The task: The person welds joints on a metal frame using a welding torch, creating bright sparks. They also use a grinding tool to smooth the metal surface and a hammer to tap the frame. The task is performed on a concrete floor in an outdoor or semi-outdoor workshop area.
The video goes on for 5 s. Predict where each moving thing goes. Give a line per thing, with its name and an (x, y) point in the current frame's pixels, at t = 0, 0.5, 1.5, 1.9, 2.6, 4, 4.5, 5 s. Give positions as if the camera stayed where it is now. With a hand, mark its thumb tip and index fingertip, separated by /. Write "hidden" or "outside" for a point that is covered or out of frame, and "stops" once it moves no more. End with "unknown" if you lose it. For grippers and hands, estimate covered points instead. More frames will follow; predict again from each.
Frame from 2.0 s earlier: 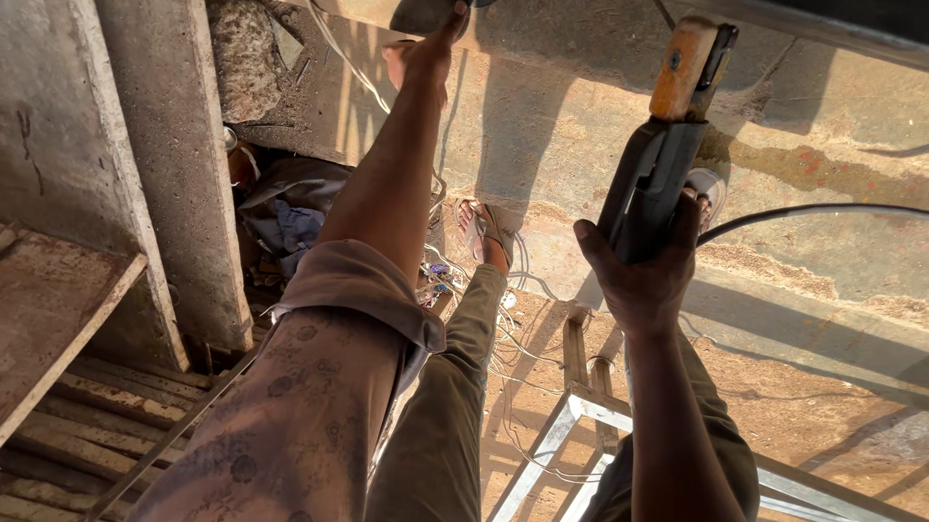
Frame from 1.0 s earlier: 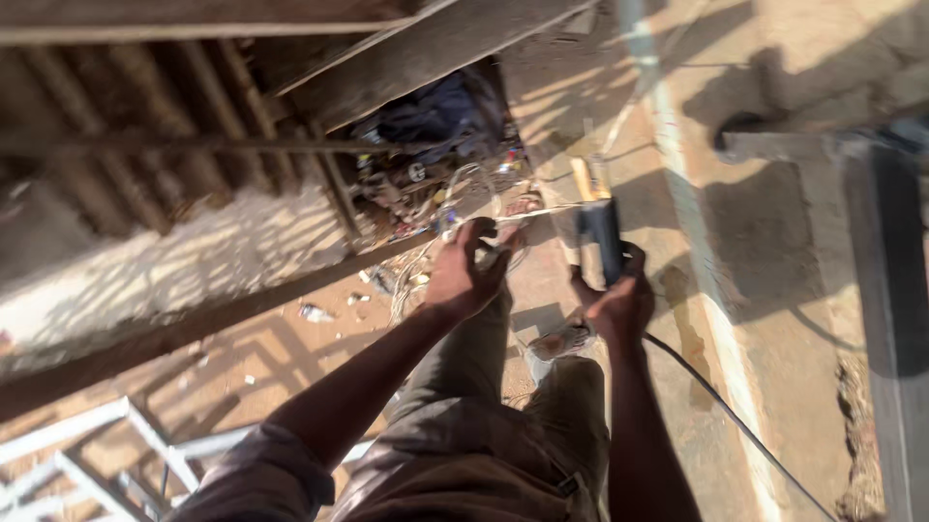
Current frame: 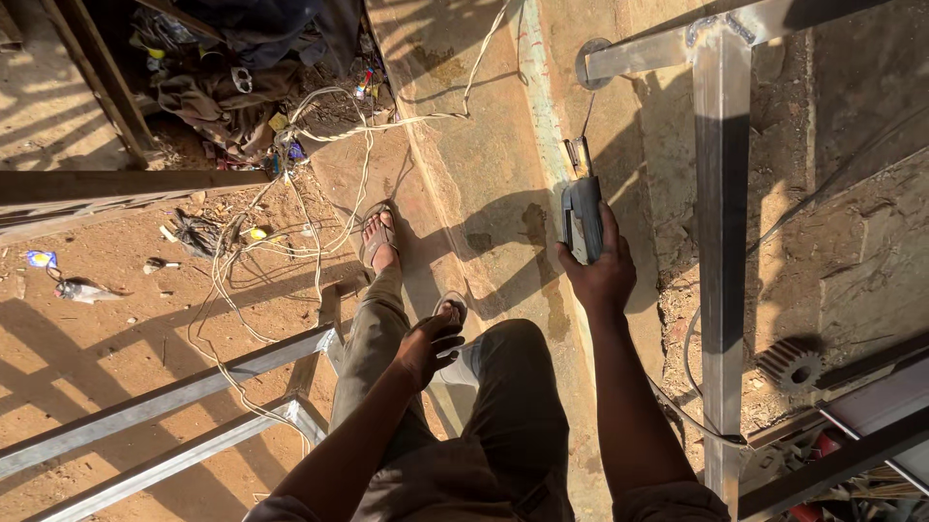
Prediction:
black and orange welding electrode holder: (582, 207) (565, 180) (577, 181) stops
left hand: (445, 317)/(453, 316) (558, 214)/(549, 190) (574, 220)/(562, 184) stops
right hand: (559, 248)/(604, 204) (557, 208)/(578, 176) (564, 213)/(594, 183) (560, 216)/(598, 189) stops

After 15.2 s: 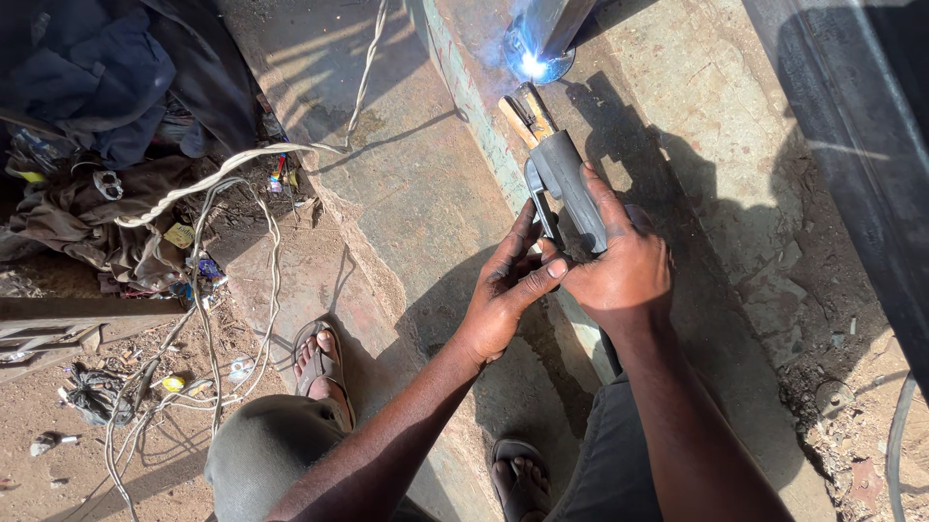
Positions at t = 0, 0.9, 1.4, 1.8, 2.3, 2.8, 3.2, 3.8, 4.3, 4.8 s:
black and orange welding electrode holder: (557, 174) (556, 177) (600, 183) (598, 160) (591, 164) stops
left hand: (559, 268)/(527, 203) (554, 266)/(528, 207) (578, 293)/(551, 215) (567, 276)/(543, 210) (552, 261)/(538, 216) stops
right hand: (544, 247)/(590, 166) (548, 253)/(584, 167) (563, 233)/(605, 206) (553, 204)/(598, 185) (547, 211)/(587, 191) (548, 211)/(587, 193) (549, 210)/(586, 191) (547, 208)/(588, 188) (545, 210)/(555, 207) (546, 209)/(545, 217)

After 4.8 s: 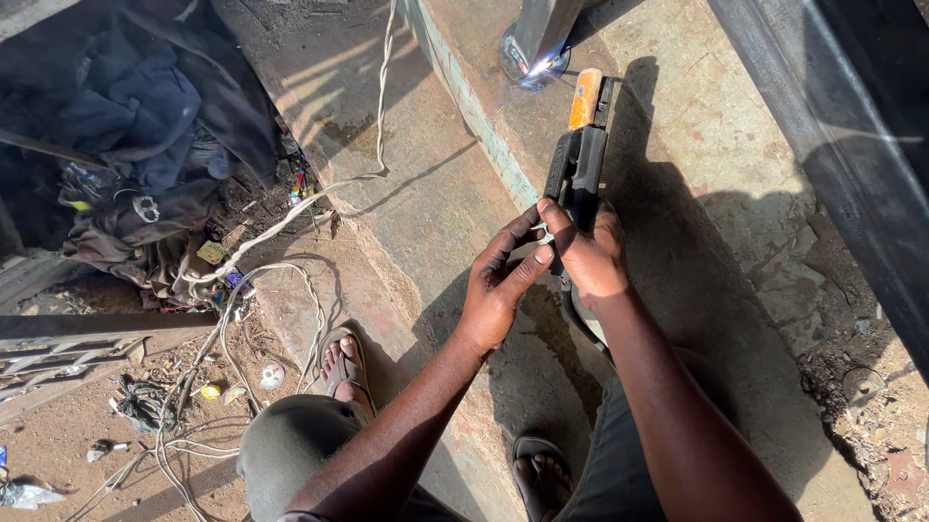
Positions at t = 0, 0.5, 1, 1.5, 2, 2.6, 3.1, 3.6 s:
black and orange welding electrode holder: (581, 157) (577, 157) (577, 155) (574, 154) (573, 156) (573, 156) (576, 156) (600, 151)

